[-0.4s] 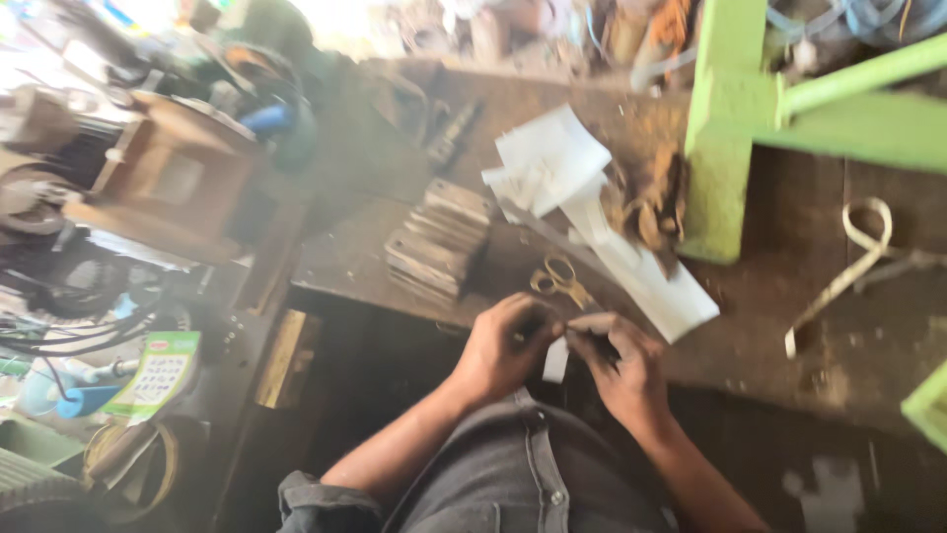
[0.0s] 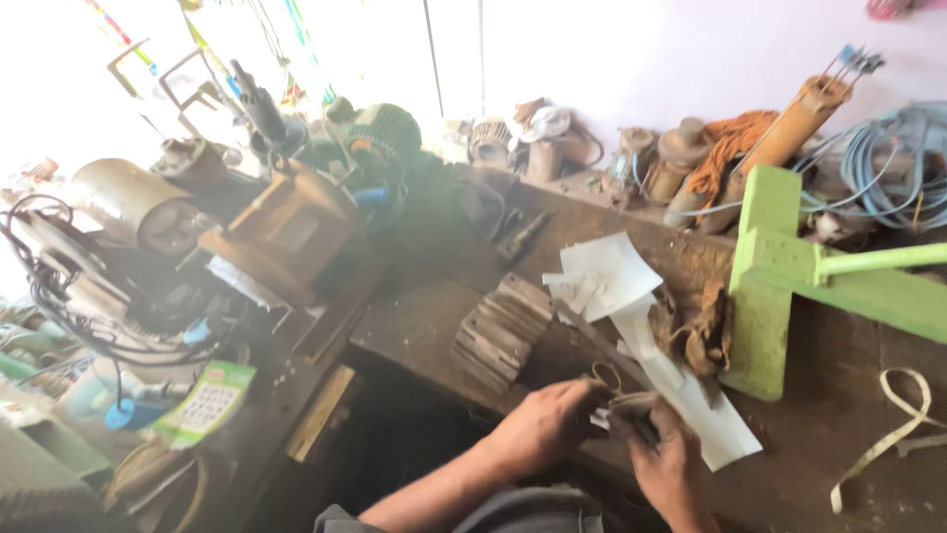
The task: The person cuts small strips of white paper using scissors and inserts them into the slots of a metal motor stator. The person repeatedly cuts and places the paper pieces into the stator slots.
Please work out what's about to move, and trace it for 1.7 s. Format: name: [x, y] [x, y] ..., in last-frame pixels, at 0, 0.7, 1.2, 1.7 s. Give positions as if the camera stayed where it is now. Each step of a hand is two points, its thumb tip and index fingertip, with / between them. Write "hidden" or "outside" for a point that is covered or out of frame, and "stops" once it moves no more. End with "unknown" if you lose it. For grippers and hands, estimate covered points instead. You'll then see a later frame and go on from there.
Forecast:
small white paper strip: [601, 419] [592, 408] [607, 414] [589, 453]
left hand: [591, 428]/[598, 397] [582, 404]/[587, 393] [594, 414]/[598, 413] [585, 442]/[599, 433]
right hand: [618, 419]/[619, 406] [594, 420]/[604, 410] [604, 422]/[615, 427] [604, 457]/[618, 457]

